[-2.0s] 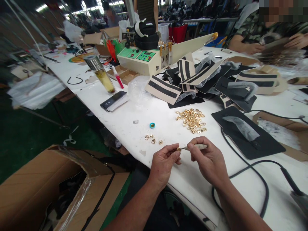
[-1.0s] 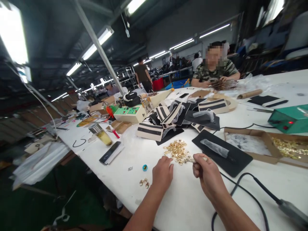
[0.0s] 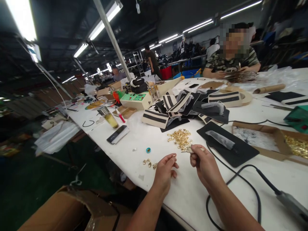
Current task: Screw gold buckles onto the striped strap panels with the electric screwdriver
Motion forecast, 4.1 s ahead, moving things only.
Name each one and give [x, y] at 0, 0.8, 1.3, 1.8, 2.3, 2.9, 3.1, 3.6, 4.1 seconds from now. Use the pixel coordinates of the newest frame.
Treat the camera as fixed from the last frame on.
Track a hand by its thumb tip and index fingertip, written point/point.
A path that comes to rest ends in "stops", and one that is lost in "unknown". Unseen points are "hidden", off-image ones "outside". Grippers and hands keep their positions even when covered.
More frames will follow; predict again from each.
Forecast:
small white-handled pointed tool: [192, 151] [179, 162] [179, 163] [179, 163] [177, 162] [181, 161] [186, 155] [198, 147] [202, 145]
small gold buckle: [174, 157] [164, 166] [167, 167] [167, 166] [167, 169] [162, 172] [153, 169] [156, 162] hidden
left hand: [174, 157]/[175, 155] [166, 167]/[166, 164] [168, 169]/[167, 166] [169, 169]/[167, 167] [169, 171]/[167, 169] [160, 174]/[160, 173] [152, 171]/[153, 171] [155, 160]/[156, 160] [175, 143]/[176, 143]
right hand: [192, 145]/[194, 150] [176, 158]/[179, 163] [176, 160]/[179, 164] [175, 161]/[178, 165] [173, 158]/[177, 164] [180, 151]/[181, 160] [187, 147]/[187, 154] [199, 139]/[197, 146] [203, 138]/[201, 146]

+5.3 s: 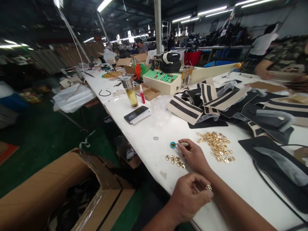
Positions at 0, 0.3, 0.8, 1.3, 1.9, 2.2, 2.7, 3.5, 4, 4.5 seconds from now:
small white-handled pointed tool: [182, 144] [182, 145] [183, 144] [227, 168] [233, 181] [233, 181] [232, 183] [282, 177] [296, 177] [293, 177]
small gold buckle: [208, 188] [208, 191] [208, 188] [207, 181] [209, 179] [210, 180] [209, 180] [184, 162] hidden hidden
left hand: [214, 197]/[209, 189] [213, 198]/[209, 193] [214, 192]/[209, 190] [212, 184]/[207, 182] [215, 184]/[209, 181] [214, 183]/[209, 181] [214, 184]/[209, 181] [185, 164]/[185, 159] [224, 158]/[219, 154] [223, 158]/[221, 153]
right hand: [178, 145]/[178, 144] [178, 145]/[178, 145] [181, 144]/[181, 143] [228, 163]/[226, 166] [231, 175]/[229, 180] [229, 175]/[228, 181] [229, 177]/[228, 183] [286, 170]/[282, 174] [305, 171]/[296, 175] [304, 171]/[293, 174]

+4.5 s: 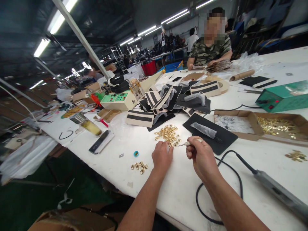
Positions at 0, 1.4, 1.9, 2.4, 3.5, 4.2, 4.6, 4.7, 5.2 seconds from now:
small white-handled pointed tool: [188, 143] [170, 156] [172, 157] [169, 160] [166, 166] [183, 151] [192, 144] [191, 143] [185, 142]
small gold buckle: [169, 145] [166, 164] [162, 164] [162, 165] [161, 172] [143, 173] hidden hidden hidden
small gold buckle: hidden hidden hidden hidden hidden hidden hidden [168, 146] [166, 156]
left hand: [171, 147]/[170, 144] [167, 165]/[169, 159] [164, 166]/[166, 161] [164, 166]/[165, 162] [161, 174]/[164, 171] [142, 175]/[143, 175] [165, 151]/[166, 147] [167, 147]/[168, 144] [164, 157]/[167, 157]
right hand: [189, 137]/[190, 141] [170, 152]/[172, 154] [169, 153]/[172, 156] [165, 158]/[169, 162] [161, 165]/[165, 170] [180, 144]/[183, 149] [191, 136]/[192, 141] [191, 135]/[192, 140] [186, 139]/[185, 141]

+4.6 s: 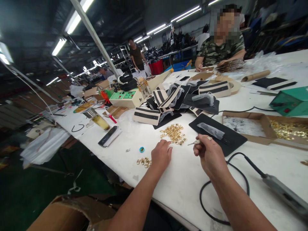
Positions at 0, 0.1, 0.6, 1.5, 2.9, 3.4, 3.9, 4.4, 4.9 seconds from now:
small white-handled pointed tool: [198, 142] [198, 141] [191, 140] [143, 151] [169, 159] [168, 161] [168, 162] [175, 157] [193, 144]
small gold buckle: hidden [173, 143] [171, 152] [159, 175] [156, 169] [160, 168] [160, 169] [151, 170] hidden
left hand: [170, 148]/[171, 144] [172, 145]/[173, 142] [169, 153]/[172, 154] [158, 180]/[160, 178] [156, 171]/[158, 170] [159, 171]/[161, 170] [159, 171]/[161, 171] [151, 172]/[152, 170] [161, 162]/[162, 158]
right hand: [197, 134]/[198, 139] [198, 133]/[198, 139] [192, 136]/[191, 139] [139, 152]/[142, 151] [168, 156]/[171, 156] [165, 159]/[168, 162] [165, 160]/[168, 163] [173, 154]/[175, 157] [193, 139]/[194, 142]

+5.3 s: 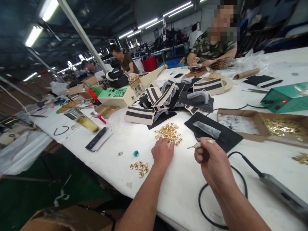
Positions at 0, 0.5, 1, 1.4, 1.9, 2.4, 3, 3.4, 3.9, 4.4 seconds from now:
small white-handled pointed tool: [199, 144] [191, 148] [171, 165] [170, 165] [170, 165] [172, 167] [196, 149] [201, 145] [198, 145] [196, 145]
small gold buckle: hidden [170, 152] [162, 174] [162, 173] [162, 174] [162, 174] hidden hidden hidden hidden
left hand: [172, 143]/[170, 143] [170, 153]/[170, 152] [163, 177]/[162, 173] [162, 176]/[162, 173] [163, 176]/[162, 173] [163, 176]/[163, 174] [153, 168]/[154, 162] [177, 148]/[178, 144] [181, 145]/[179, 145] [182, 143]/[181, 145]
right hand: [200, 138]/[200, 142] [191, 143]/[191, 145] [169, 161]/[172, 165] [167, 162]/[170, 165] [167, 163]/[170, 166] [169, 162]/[172, 167] [197, 142]/[198, 145] [203, 138]/[202, 142] [200, 138]/[199, 142] [197, 139]/[198, 142]

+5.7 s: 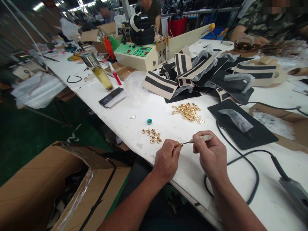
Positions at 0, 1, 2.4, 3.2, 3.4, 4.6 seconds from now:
small white-handled pointed tool: [196, 140] [199, 140] [250, 128] [154, 121] [151, 120] [189, 134]
small gold buckle: [181, 145] [181, 147] [158, 147] stops
small gold buckle: hidden hidden [205, 119] [177, 157] [178, 158] [177, 153]
left hand: [178, 147]/[181, 149] [179, 150]/[182, 151] [205, 124]/[203, 123] [180, 164]/[180, 157] [178, 164]/[180, 158] [180, 156]/[180, 155]
right hand: [194, 135]/[194, 140] [200, 132]/[199, 138] [257, 119]/[247, 125] [151, 121]/[154, 120] [146, 120]/[150, 121] [188, 130]/[189, 131]

